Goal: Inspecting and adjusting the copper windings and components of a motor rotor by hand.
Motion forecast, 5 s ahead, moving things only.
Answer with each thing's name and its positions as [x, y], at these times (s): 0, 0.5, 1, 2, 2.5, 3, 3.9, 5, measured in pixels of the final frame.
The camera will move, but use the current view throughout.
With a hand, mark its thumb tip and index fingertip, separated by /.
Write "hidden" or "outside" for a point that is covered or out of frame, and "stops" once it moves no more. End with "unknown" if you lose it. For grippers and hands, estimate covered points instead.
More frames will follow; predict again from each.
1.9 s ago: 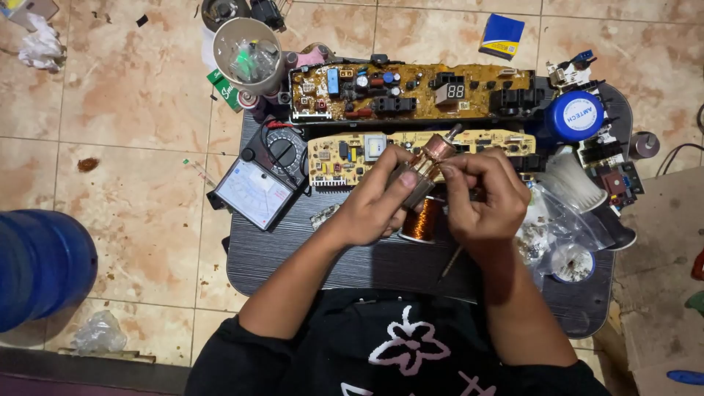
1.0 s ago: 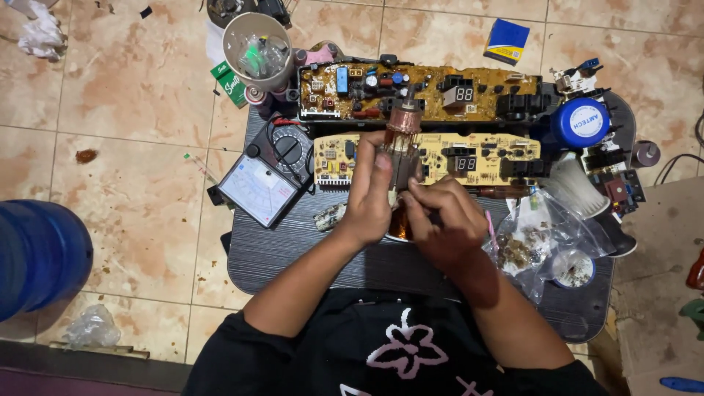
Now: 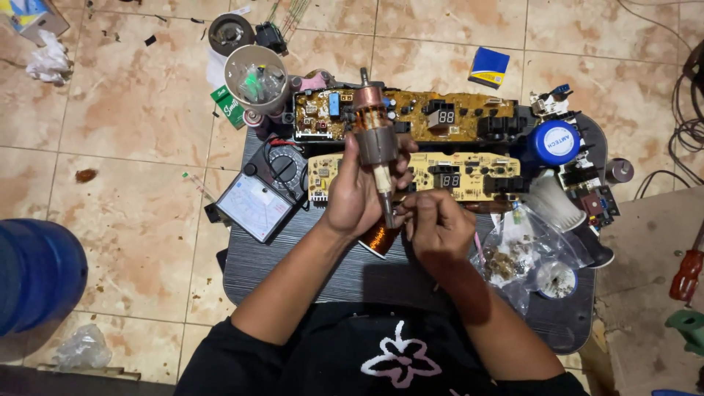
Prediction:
motor rotor with copper windings: [376, 144] [368, 143] [364, 151] [382, 163] [410, 184] [400, 176] [390, 165] [406, 174]
spool of copper wire: [381, 236] [380, 235] [376, 238] [401, 234] [409, 231] stops
left hand: [348, 138]/[396, 121] [344, 140]/[380, 120] [341, 145]/[367, 129] [351, 151]/[396, 149] [388, 165]/[424, 162] [374, 162]/[416, 171] [362, 153]/[402, 145] [400, 200]/[414, 145]
right hand: [426, 195]/[408, 207] [414, 188]/[414, 165] [413, 188]/[459, 146] [430, 184]/[436, 182] [439, 177]/[451, 174] [435, 183]/[451, 185] [417, 189]/[452, 203] [424, 181]/[459, 188]

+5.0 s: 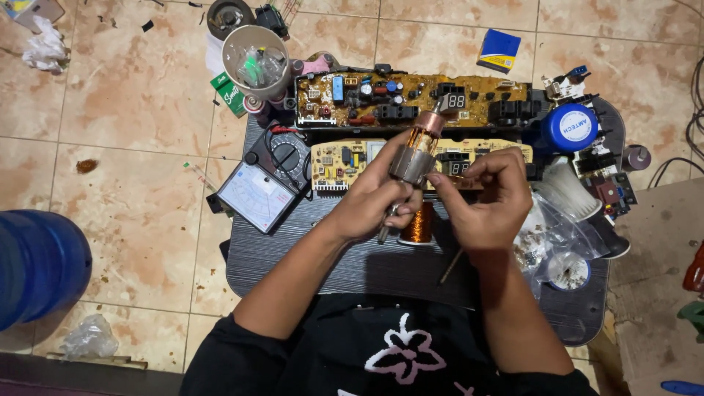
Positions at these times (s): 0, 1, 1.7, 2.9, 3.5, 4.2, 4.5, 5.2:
motor rotor with copper windings: [412, 163] [411, 160] [417, 165] [417, 182] [409, 169] [395, 157] [381, 152] [414, 167]
left hand: [406, 191]/[420, 133] [409, 186]/[417, 129] [409, 191]/[425, 139] [398, 207]/[432, 156] [396, 164]/[416, 130] [376, 162]/[389, 118] [359, 158]/[374, 114] [405, 169]/[419, 124]
right hand: [432, 171]/[469, 178] [435, 176]/[465, 195] [434, 175]/[468, 190] [459, 157]/[474, 158] [432, 181]/[434, 179] [406, 197]/[406, 195] [388, 201]/[390, 198] [425, 181]/[427, 179]

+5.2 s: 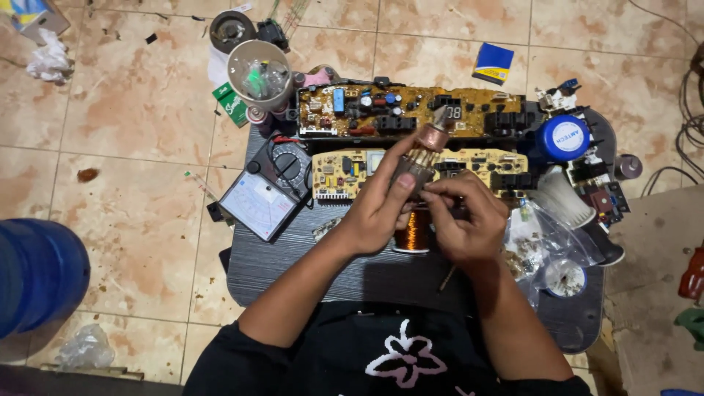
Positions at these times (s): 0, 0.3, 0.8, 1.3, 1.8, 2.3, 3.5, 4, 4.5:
motor rotor with copper windings: [415, 175] [416, 177] [418, 193] [416, 192] [408, 175] [406, 172] [392, 164] stops
left hand: [407, 176]/[420, 133] [409, 183]/[428, 147] [407, 186]/[432, 169] [406, 183]/[433, 168] [383, 161]/[412, 140] [386, 161]/[413, 135] [364, 163]/[385, 127] stops
right hand: [425, 188]/[427, 186] [435, 185]/[453, 172] [458, 171]/[478, 169] [456, 169]/[473, 174] [441, 172]/[442, 169] [434, 174]/[435, 171] [400, 202]/[400, 200] [395, 201]/[395, 201] [395, 204]/[397, 204]

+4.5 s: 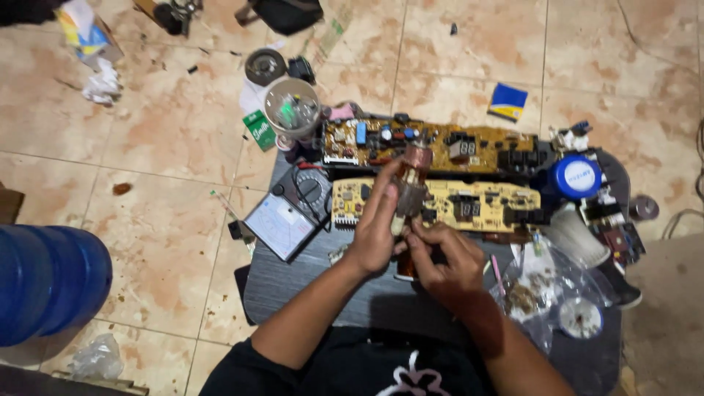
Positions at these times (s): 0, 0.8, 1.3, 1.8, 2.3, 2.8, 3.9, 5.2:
left hand: [384, 189]/[403, 162] [388, 190]/[399, 161] [390, 193]/[402, 161] [395, 195]/[403, 158] [411, 193]/[412, 154] [396, 189]/[422, 171] [393, 186]/[423, 169] [429, 204]/[425, 159]
right hand: [411, 233]/[413, 234] [407, 237]/[408, 233] [405, 240]/[406, 234] [405, 242]/[408, 234] [422, 220]/[421, 217] [420, 229]/[418, 222] [416, 231]/[413, 226] [438, 221]/[439, 217]

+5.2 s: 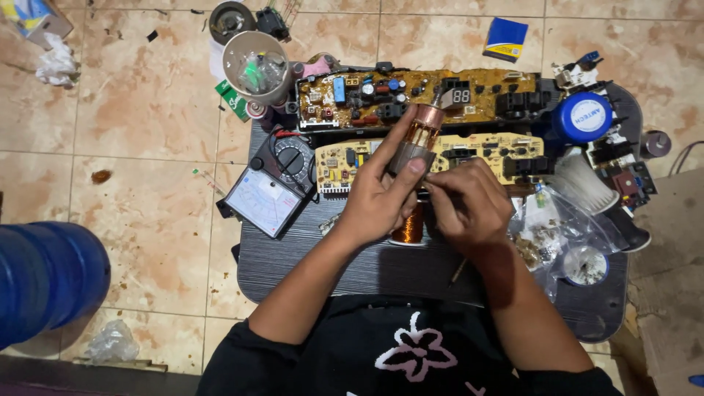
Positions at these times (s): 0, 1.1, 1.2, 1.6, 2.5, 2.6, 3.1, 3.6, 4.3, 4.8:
motor rotor with copper windings: [411, 160] [416, 173] [415, 179] [419, 190] [409, 172] [407, 170] [407, 164] [397, 158] stops
left hand: [417, 166]/[409, 113] [411, 168]/[435, 137] [410, 170]/[436, 140] [409, 173]/[445, 151] [388, 150]/[429, 127] [387, 149]/[426, 124] [380, 156]/[413, 123] [368, 155]/[384, 106] [391, 162]/[392, 114] [384, 165]/[398, 135]
right hand: [430, 183]/[430, 179] [426, 182]/[434, 173] [425, 189]/[439, 173] [457, 169]/[472, 162] [465, 153]/[472, 147] [469, 159]/[469, 156] [430, 187]/[432, 174] [403, 200]/[404, 191] [416, 192]/[422, 190] [423, 191]/[425, 189]

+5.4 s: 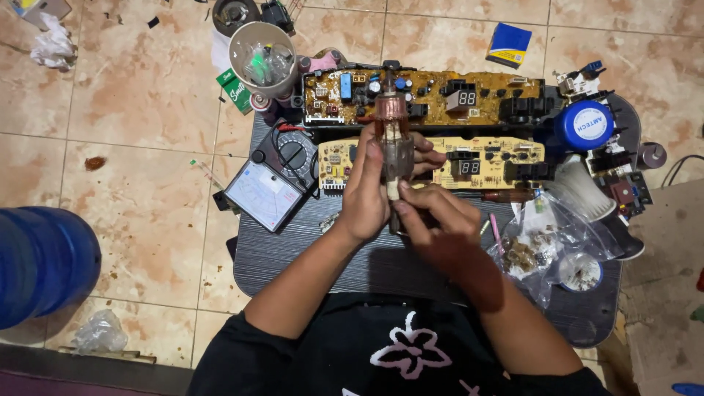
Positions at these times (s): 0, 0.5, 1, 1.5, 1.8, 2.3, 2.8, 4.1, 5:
motor rotor with copper windings: [396, 154] [409, 161] [420, 179] [424, 189] [429, 183] [430, 182] [429, 177] [387, 153] [425, 185]
left hand: [368, 147]/[404, 126] [388, 148]/[424, 139] [403, 155]/[442, 156] [411, 165]/[443, 171] [421, 173]/[434, 163] [429, 172]/[438, 160] [417, 172]/[435, 155] [359, 139]/[403, 131] [410, 166]/[443, 159]
right hand: [398, 200]/[399, 194] [438, 179]/[441, 179] [460, 166]/[464, 165] [468, 160]/[480, 158] [461, 158]/[469, 159] [462, 159]/[463, 162] [445, 173]/[449, 178] [420, 195]/[421, 189] [458, 168]/[465, 164]

